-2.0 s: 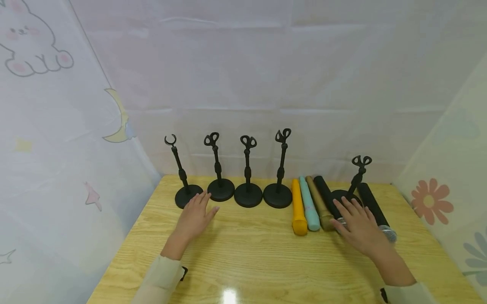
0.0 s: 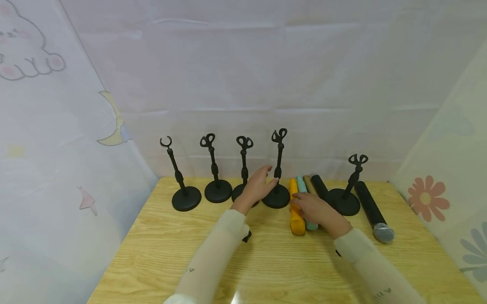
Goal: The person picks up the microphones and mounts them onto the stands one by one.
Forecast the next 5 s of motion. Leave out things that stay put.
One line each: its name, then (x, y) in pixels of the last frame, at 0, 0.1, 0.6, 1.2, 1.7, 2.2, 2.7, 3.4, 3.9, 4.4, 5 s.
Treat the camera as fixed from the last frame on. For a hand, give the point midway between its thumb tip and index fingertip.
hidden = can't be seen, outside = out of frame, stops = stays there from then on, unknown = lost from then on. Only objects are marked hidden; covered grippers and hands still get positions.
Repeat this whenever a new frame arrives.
yellow microphone: (295, 208) (295, 208) (296, 207) (293, 209) (299, 208) (306, 202) (304, 193) (318, 173) (315, 170) (309, 167) (299, 166)
black microphone stand: (278, 172) (278, 172) (277, 172) (278, 173) (278, 179) (275, 186) (270, 195) (266, 213) (269, 225) (273, 235) (272, 238)
left hand: (280, 172) (282, 171) (288, 169) (287, 174) (288, 180) (287, 188) (283, 197) (282, 219) (285, 232) (289, 241) (288, 245)
right hand: (300, 208) (298, 208) (298, 212) (297, 214) (300, 207) (307, 205) (313, 196) (312, 182) (307, 176) (299, 174) (284, 179)

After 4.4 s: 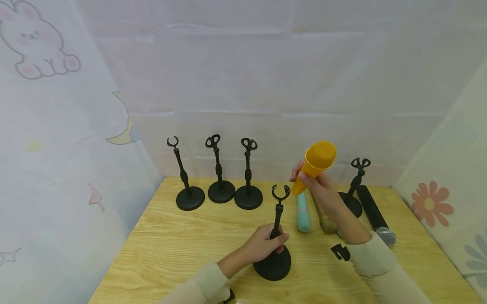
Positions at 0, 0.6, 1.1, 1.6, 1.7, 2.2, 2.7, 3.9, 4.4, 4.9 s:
yellow microphone: (313, 167) (303, 166) (294, 173) (288, 179) (289, 181) (286, 180) (284, 184) (285, 190) stops
right hand: (302, 174) (288, 179) (277, 185) (270, 192) (270, 195) (271, 195) (270, 197) (271, 195) (268, 200) (268, 201)

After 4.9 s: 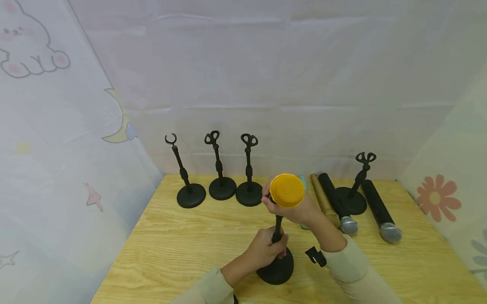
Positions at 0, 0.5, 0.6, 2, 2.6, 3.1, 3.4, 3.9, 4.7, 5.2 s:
right hand: (269, 201) (270, 200) (270, 200) (297, 210) (291, 237) (283, 256) (282, 264) stops

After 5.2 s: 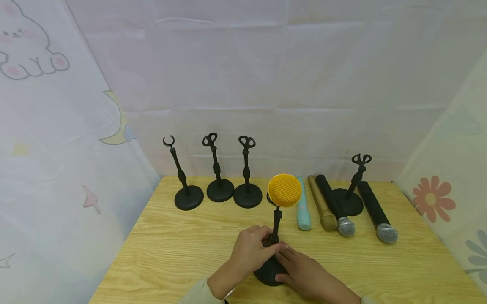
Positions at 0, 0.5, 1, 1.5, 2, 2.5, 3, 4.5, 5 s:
yellow microphone: (284, 190) (282, 200) (282, 201) (280, 204) (279, 206) (275, 216) stops

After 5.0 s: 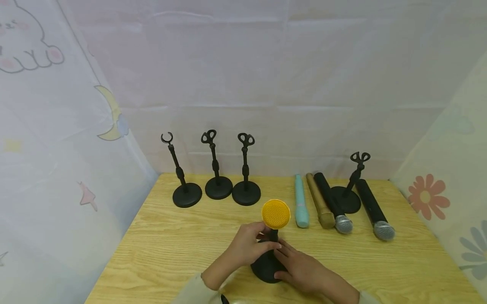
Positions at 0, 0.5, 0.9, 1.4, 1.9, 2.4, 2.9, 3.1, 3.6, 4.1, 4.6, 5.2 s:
yellow microphone: (276, 214) (275, 212) (273, 212) (273, 212) (275, 210) (274, 200) (274, 190) (274, 186) (275, 177) (277, 170) (276, 164) (277, 159)
black microphone stand: (272, 246) (272, 245) (271, 245) (271, 245) (271, 242) (271, 234) (271, 223) (271, 219) (272, 210) (272, 203) (273, 198) (273, 192)
left hand: (284, 241) (283, 243) (273, 251) (271, 258) (271, 259) (271, 253) (271, 243) (271, 239) (272, 231) (273, 224) (273, 219) (274, 213)
right hand: (278, 265) (277, 264) (276, 263) (277, 265) (277, 262) (278, 255) (279, 246) (279, 242) (279, 231) (279, 223) (279, 218) (278, 211)

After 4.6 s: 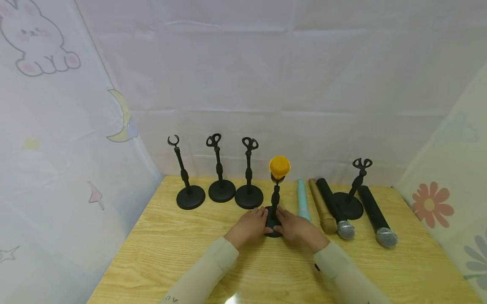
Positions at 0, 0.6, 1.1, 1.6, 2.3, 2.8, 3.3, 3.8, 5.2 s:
yellow microphone: (279, 168) (280, 163) (281, 161) (284, 158) stops
black microphone stand: (275, 201) (275, 195) (276, 192) (278, 189) stops
left hand: (275, 222) (276, 216) (277, 213) (279, 210) (280, 207) (278, 208) (259, 208) (251, 203) (254, 195)
right hand: (281, 221) (281, 214) (281, 210) (282, 206) (283, 203) (285, 204) (303, 203) (310, 206) (305, 211)

